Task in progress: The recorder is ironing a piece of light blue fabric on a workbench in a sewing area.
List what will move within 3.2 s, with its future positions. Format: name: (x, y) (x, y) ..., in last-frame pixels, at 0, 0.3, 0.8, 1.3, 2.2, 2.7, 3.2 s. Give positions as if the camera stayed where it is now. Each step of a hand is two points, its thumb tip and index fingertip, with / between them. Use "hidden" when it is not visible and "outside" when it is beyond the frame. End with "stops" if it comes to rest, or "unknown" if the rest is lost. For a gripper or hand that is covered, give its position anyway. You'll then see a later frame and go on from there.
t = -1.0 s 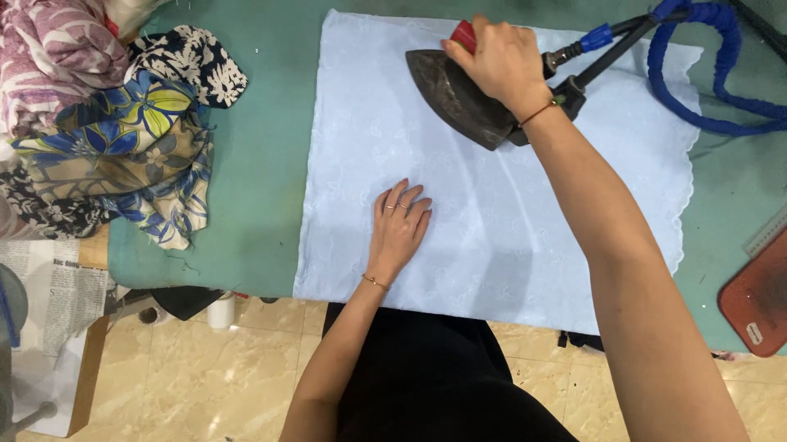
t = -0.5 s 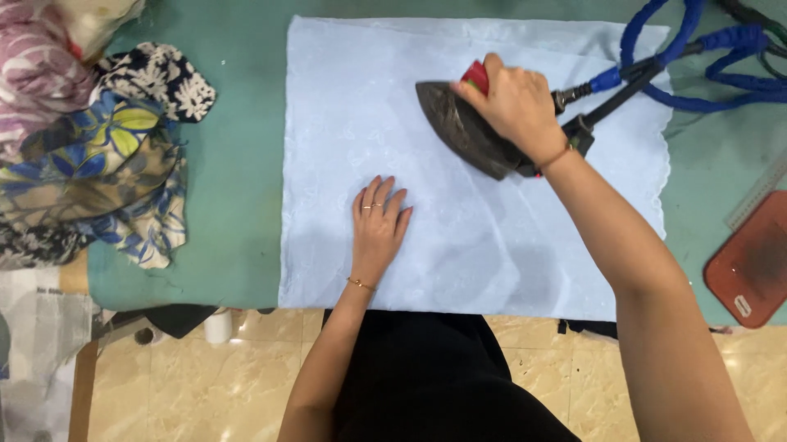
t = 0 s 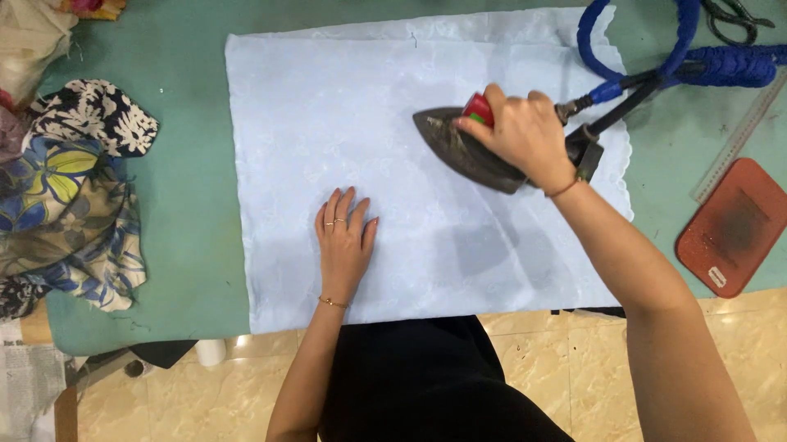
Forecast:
black steam iron with red handle: (497, 145) (499, 106) (474, 86) (499, 95) (574, 142) (559, 89) (560, 90)
left hand: (375, 220)/(365, 202) (374, 220)/(365, 202) (406, 218)/(394, 198) (416, 218)/(405, 199) (411, 221)/(401, 203) stops
right hand: (459, 127)/(494, 114) (464, 61)/(499, 54) (429, 39)/(464, 29) (462, 55)/(495, 45) (541, 125)/(576, 117) (530, 46)/(564, 39) (526, 45)/(561, 41)

